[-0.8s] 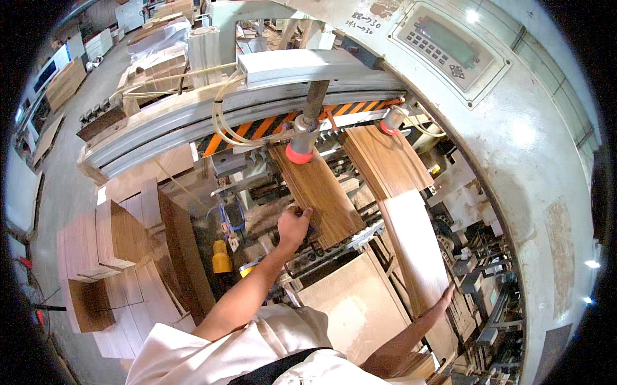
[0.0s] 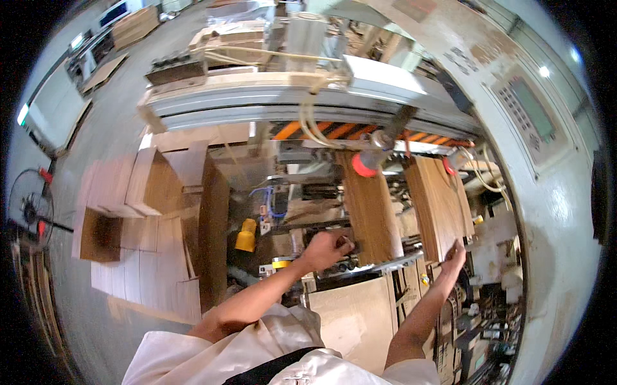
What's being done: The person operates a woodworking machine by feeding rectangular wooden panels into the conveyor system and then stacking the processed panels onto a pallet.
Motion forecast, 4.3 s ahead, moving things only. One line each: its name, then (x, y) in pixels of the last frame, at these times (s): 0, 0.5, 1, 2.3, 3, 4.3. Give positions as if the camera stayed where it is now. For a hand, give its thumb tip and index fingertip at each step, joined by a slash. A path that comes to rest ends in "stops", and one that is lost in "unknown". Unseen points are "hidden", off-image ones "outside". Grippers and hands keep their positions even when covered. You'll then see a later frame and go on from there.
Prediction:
brown wooden panel: hidden hidden hidden (227, 233) (238, 239) (172, 242)
small stack of wooden panels: hidden (162, 242) (174, 239) (183, 248) (182, 261) hidden
left hand: (353, 247)/(349, 236) (242, 243)/(236, 242) (193, 267)/(172, 266) (205, 263)/(188, 254) (224, 296)/(218, 294) (154, 214)/(158, 199)
right hand: (458, 240)/(455, 239) (377, 283)/(387, 279) (298, 339)/(303, 337) (254, 333)/(261, 329) (259, 246)/(266, 247) (246, 288)/(270, 261)

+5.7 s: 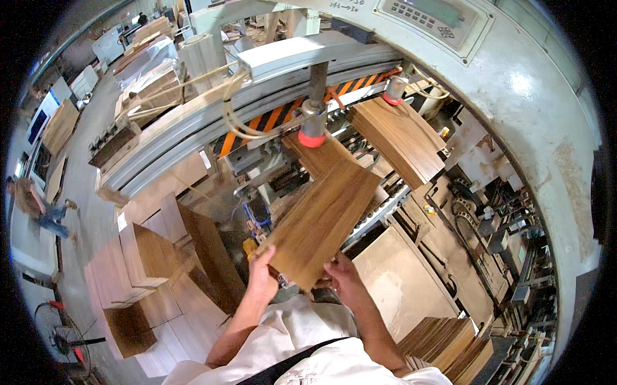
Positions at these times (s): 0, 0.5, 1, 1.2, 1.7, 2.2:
brown wooden panel: (319, 221) (370, 189) (347, 176) (344, 176) (341, 170) (342, 167)
left hand: (273, 246)/(277, 240) (298, 215)/(296, 213) (328, 174)/(324, 179) stops
right hand: (326, 262)/(323, 249) (397, 237)/(402, 225) (394, 213)/(398, 205) (375, 233)/(382, 218) (379, 224)/(385, 210) (379, 226)/(382, 206)

